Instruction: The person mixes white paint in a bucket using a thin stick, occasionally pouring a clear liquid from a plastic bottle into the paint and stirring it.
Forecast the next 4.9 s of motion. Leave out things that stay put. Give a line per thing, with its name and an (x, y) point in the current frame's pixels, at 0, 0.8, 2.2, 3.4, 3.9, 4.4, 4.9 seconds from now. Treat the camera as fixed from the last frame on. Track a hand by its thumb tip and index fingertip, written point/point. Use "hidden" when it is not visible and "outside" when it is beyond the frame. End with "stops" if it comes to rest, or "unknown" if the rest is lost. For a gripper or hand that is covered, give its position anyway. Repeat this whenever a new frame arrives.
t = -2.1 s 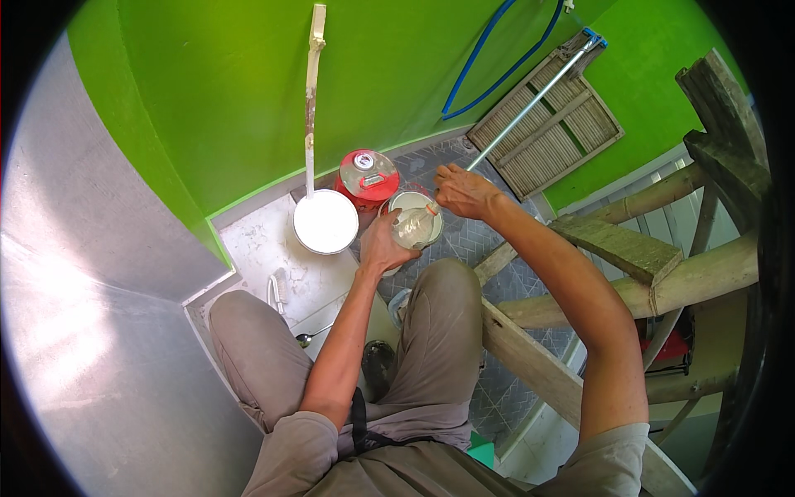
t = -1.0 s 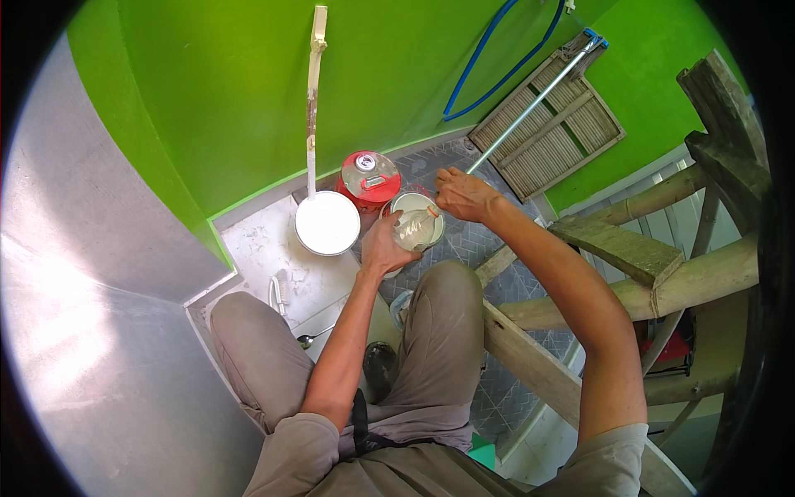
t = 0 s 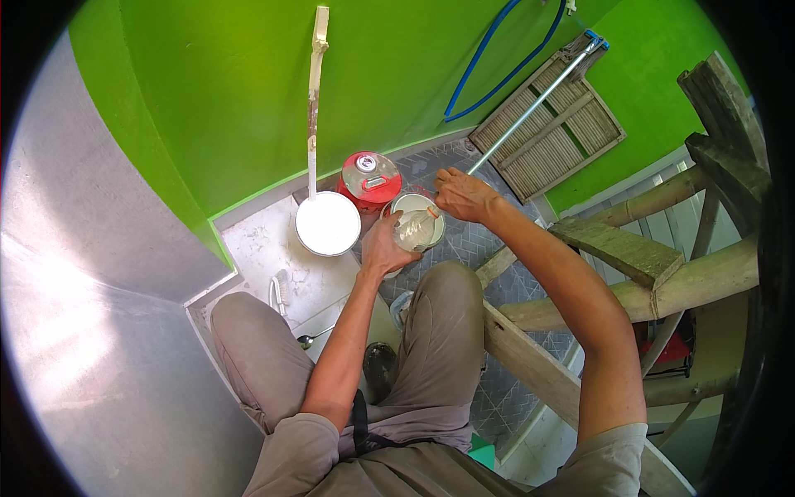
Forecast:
clear plastic bottle: hidden (396, 234) (359, 285) (370, 263) (366, 249) (372, 259) (374, 255)
small paint-covered plastic scoop: (439, 205) (432, 203) (396, 237) (415, 229) stops
right hand: (442, 205)/(451, 205) (445, 199)/(443, 198) (394, 241)/(401, 228) (422, 173)/(413, 181) (431, 192)/(427, 188) (435, 253)/(424, 242) (454, 244)/(437, 225)

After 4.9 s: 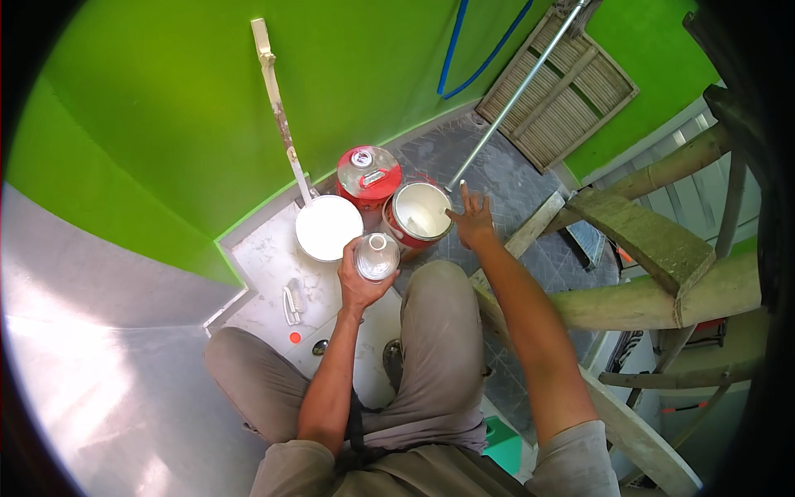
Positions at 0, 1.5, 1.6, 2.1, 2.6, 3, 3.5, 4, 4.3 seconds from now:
clear plastic bottle: (376, 256) (356, 248) (348, 235) (354, 209) (376, 201) (394, 182) (384, 181) (379, 166) (381, 169)
left hand: (393, 271)/(360, 239) (374, 269)/(342, 219) (366, 260)/(334, 206) (374, 241)/(339, 168) (390, 236)/(362, 158) (413, 219)/(385, 145) (403, 207)/(379, 147) (402, 188)/(365, 135) (404, 194)/(370, 142)
right hand: (465, 230)/(446, 211) (414, 197)/(416, 196) (410, 168)/(400, 172) (441, 177)/(386, 169) (455, 182)/(398, 166) (508, 186)/(451, 160) (416, 184)/(425, 144) (433, 180)/(439, 172) (426, 221)/(425, 215)

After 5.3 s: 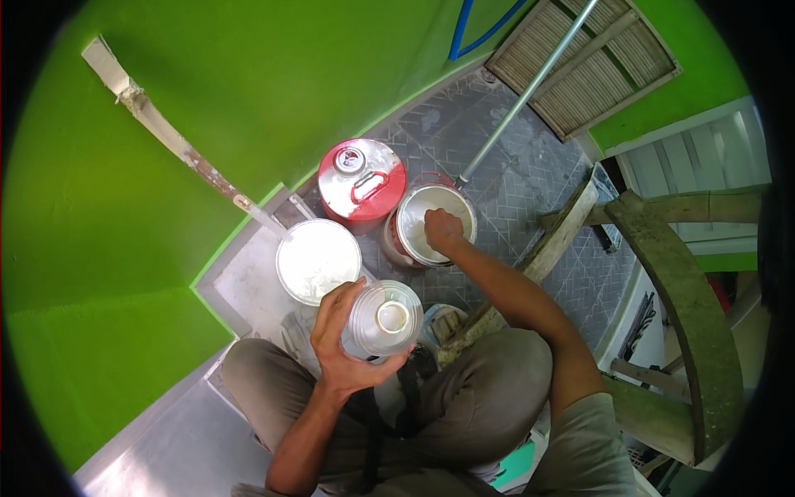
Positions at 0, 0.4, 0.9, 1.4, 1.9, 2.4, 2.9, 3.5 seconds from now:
right hand: (429, 229)/(430, 223) (422, 225)/(423, 222) (417, 221)/(423, 218) (418, 232)/(422, 218) (428, 237)/(425, 224) (426, 234)/(424, 226) (415, 225)/(418, 219) (412, 219)/(414, 214)

